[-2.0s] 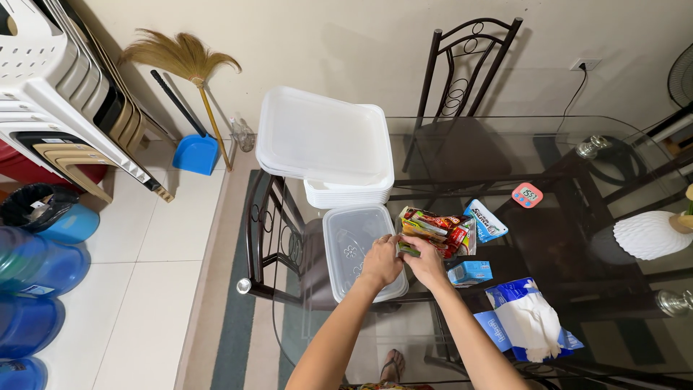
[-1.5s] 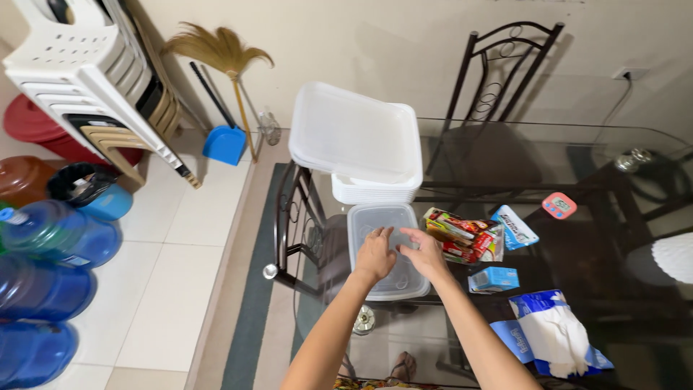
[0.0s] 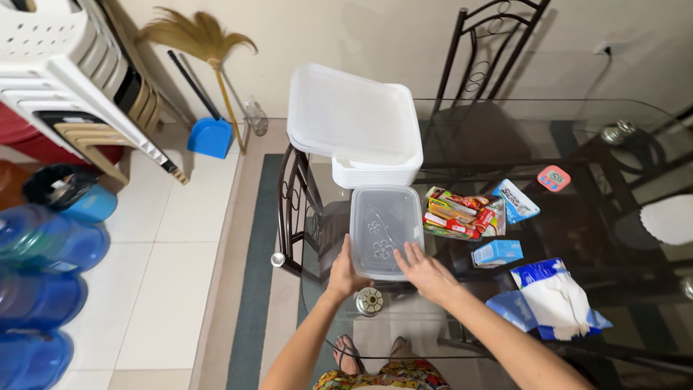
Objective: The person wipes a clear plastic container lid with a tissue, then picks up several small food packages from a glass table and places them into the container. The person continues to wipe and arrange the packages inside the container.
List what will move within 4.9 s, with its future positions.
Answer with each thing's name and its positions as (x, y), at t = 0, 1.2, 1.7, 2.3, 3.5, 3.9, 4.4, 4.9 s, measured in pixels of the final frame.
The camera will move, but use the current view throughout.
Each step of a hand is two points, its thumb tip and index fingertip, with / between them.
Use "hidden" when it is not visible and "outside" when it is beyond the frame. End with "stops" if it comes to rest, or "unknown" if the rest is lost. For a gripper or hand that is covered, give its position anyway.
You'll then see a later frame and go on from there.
clear plastic lid with flower pattern: (387, 232) (396, 212) (427, 176) (510, 194) (528, 228) (525, 232) (465, 216) (431, 203)
clear plastic container: (387, 238) (392, 245) (412, 230) stops
white tissue: (561, 302) (561, 302) (561, 302) (555, 291) (588, 294) (664, 243) (496, 194) (418, 198)
blue tissue pack: (549, 302) (549, 302) (549, 302) (549, 302) (569, 287) (585, 309) (592, 303) (592, 303)
left hand: (372, 286)/(344, 236) (386, 282)/(345, 245) (379, 189)/(386, 196) (465, 182)/(474, 191) (497, 203)/(501, 216) (488, 204)/(495, 216) (405, 201)/(419, 207) (367, 188)/(383, 200)
right hand: (426, 282)/(400, 252) (425, 226)/(409, 211) (492, 176)/(482, 170) (542, 296)/(566, 295) (625, 277)/(627, 279) (675, 234)/(680, 238) (449, 212)/(443, 188) (399, 220)/(392, 209)

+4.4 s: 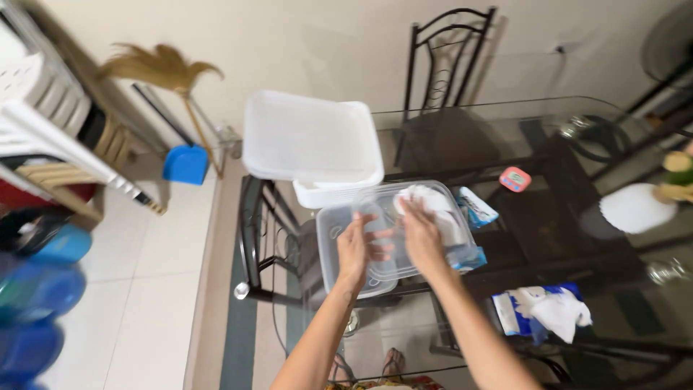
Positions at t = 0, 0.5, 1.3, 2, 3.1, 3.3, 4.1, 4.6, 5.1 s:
clear plastic lid with flower pattern: (414, 229) (381, 218) (368, 200) (355, 204) (375, 176) (371, 171) (399, 200) (392, 212) (389, 213)
white tissue: (432, 208) (359, 218) (378, 211) (372, 207) (372, 140) (389, 156) (386, 162) (390, 178) (380, 182)
left hand: (355, 219)/(373, 222) (317, 209)/(338, 218) (313, 196)/(328, 193) (296, 180)/(319, 192) (316, 173)/(345, 167) (312, 176)/(340, 165) (350, 187)/(371, 189) (376, 215)/(374, 192) (374, 209)/(372, 187)
right hand: (399, 225)/(392, 202) (350, 238)/(344, 227) (373, 225)/(365, 212) (369, 235)/(364, 225) (365, 174)/(353, 161) (368, 186)/(363, 169) (366, 182)/(371, 169) (376, 179)/(372, 174) (374, 179)/(377, 170)

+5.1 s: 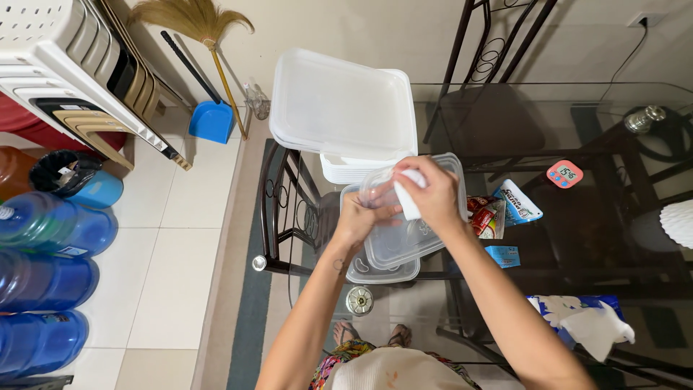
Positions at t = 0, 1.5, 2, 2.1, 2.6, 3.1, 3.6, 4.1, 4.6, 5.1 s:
clear plastic lid with flower pattern: (414, 212) (411, 180) (403, 187) (404, 184) (408, 180) (402, 188) (393, 203) (406, 204) (395, 192) (410, 221)
white tissue: (409, 192) (440, 140) (449, 142) (466, 145) (484, 162) (403, 227) (390, 210) (395, 214) (393, 222) (395, 147)
left hand: (397, 207)/(397, 181) (349, 174)/(381, 165) (336, 178)/(372, 174) (324, 168)/(362, 180) (338, 164)/(347, 173) (337, 169)/(363, 152) (324, 179)/(359, 161) (342, 177)/(375, 160) (331, 168)/(359, 153) (388, 229)/(384, 175)
right hand: (401, 174)/(405, 165) (421, 156)/(420, 129) (457, 129)/(459, 128) (478, 126)/(473, 135) (487, 156)/(477, 160) (387, 241)/(372, 219) (367, 229)/(358, 223) (378, 229)/(373, 221) (384, 232)/(379, 223) (403, 159)/(398, 144)

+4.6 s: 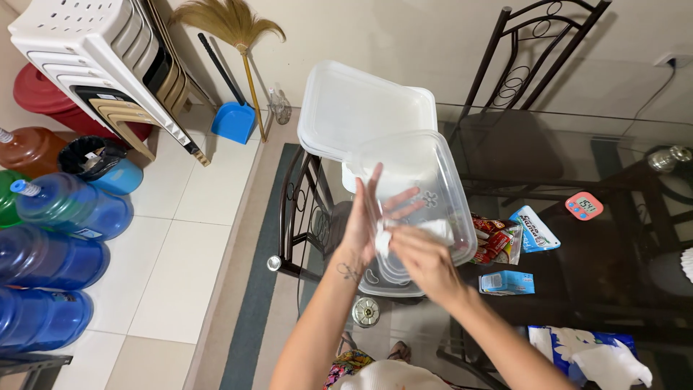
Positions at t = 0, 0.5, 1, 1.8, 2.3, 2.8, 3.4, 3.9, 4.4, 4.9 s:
clear plastic lid with flower pattern: (414, 206) (426, 235) (432, 229) (401, 220) (420, 208) (425, 183) (508, 96) (472, 157) (469, 163) (469, 163)
clear plastic container: (390, 258) (390, 258) (390, 258) (390, 258) (390, 258) (390, 258) (390, 258) (395, 237) (391, 277) (381, 233)
white tissue: (409, 235) (419, 161) (461, 173) (412, 259) (384, 212) (392, 183) (574, 114) (462, 182) (458, 198) (418, 230)
left hand: (354, 177)/(380, 164) (403, 242)/(404, 188) (405, 236)/(401, 180) (334, 193)/(376, 182) (387, 219)/(400, 177) (394, 196)/(411, 158) (410, 140)/(390, 124) (413, 197)/(412, 187) (364, 224)/(365, 221) (333, 221)/(341, 212)
right hand: (400, 244)/(395, 235) (425, 174)/(422, 159) (469, 165)/(470, 154) (415, 261)/(421, 259) (394, 219)/(384, 202) (402, 193)/(407, 164) (563, 107)/(574, 97) (472, 191)/(464, 182) (454, 185)/(465, 177) (422, 209)/(434, 203)

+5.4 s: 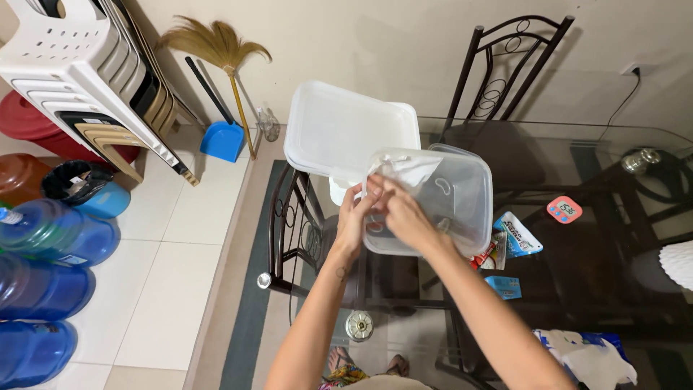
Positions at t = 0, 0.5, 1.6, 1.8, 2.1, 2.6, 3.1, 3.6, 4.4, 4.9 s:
clear plastic container: (427, 203) (419, 200) (430, 196) (420, 202) (426, 201) (423, 193) (418, 225) (425, 200) (414, 201) (411, 204)
white tissue: (406, 170) (403, 215) (377, 240) (409, 223) (391, 232) (377, 244) (459, 216) (392, 207) (413, 212) (469, 172)
left hand: (375, 193)/(368, 185) (372, 192)/(356, 180) (379, 195)/(363, 171) (370, 198)/(357, 172) (375, 201)/(361, 171) (370, 190)/(360, 172) (341, 166)/(325, 153) (355, 176)/(369, 214) (350, 178)/(370, 218) (335, 179)/(344, 213)
right hand: (390, 204)/(370, 184) (397, 221)/(391, 219) (376, 233)/(374, 225) (401, 224)/(399, 218) (381, 226)/(380, 219) (384, 247)/(385, 238) (464, 217)/(460, 207) (400, 222)/(399, 209) (412, 218)/(411, 201) (470, 166)/(463, 163)

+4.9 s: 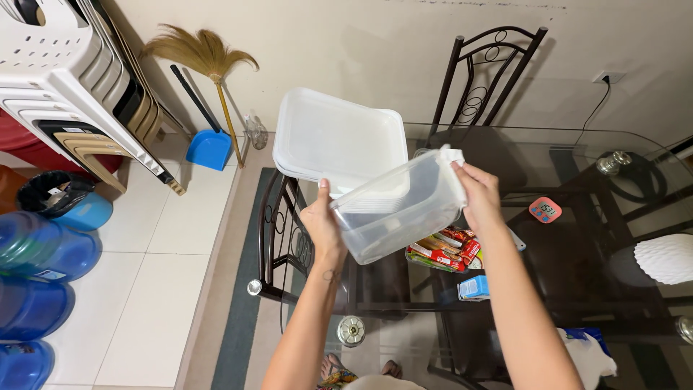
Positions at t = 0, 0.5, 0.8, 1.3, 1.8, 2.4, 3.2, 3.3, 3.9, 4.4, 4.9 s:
clear plastic container: (397, 206) (377, 229) (382, 225) (376, 214) (376, 205) (381, 178) (400, 200) (397, 191) (431, 204) (424, 243) (433, 220)
white tissue: (453, 173) (390, 192) (415, 203) (417, 206) (431, 203) (388, 180) (454, 195) (447, 202) (406, 189) (377, 239) (366, 242)
left hand: (322, 183)/(332, 215) (354, 168)/(365, 210) (322, 184)/(343, 223) (316, 185)/(330, 223) (300, 179)/(331, 178) (301, 187)/(321, 172) (326, 175)/(349, 177) (326, 177)/(347, 179) (361, 202)/(378, 189) (374, 203)/(380, 206) (365, 199)/(376, 197)
right hand: (454, 168)/(447, 165) (397, 200)/(393, 182) (404, 205)/(403, 195) (414, 210)/(415, 190) (438, 194)/(434, 189) (390, 188)/(380, 176) (466, 184)/(460, 181) (460, 193)/(456, 188) (414, 177)/(407, 165) (370, 222)/(372, 211) (372, 221)/(372, 219)

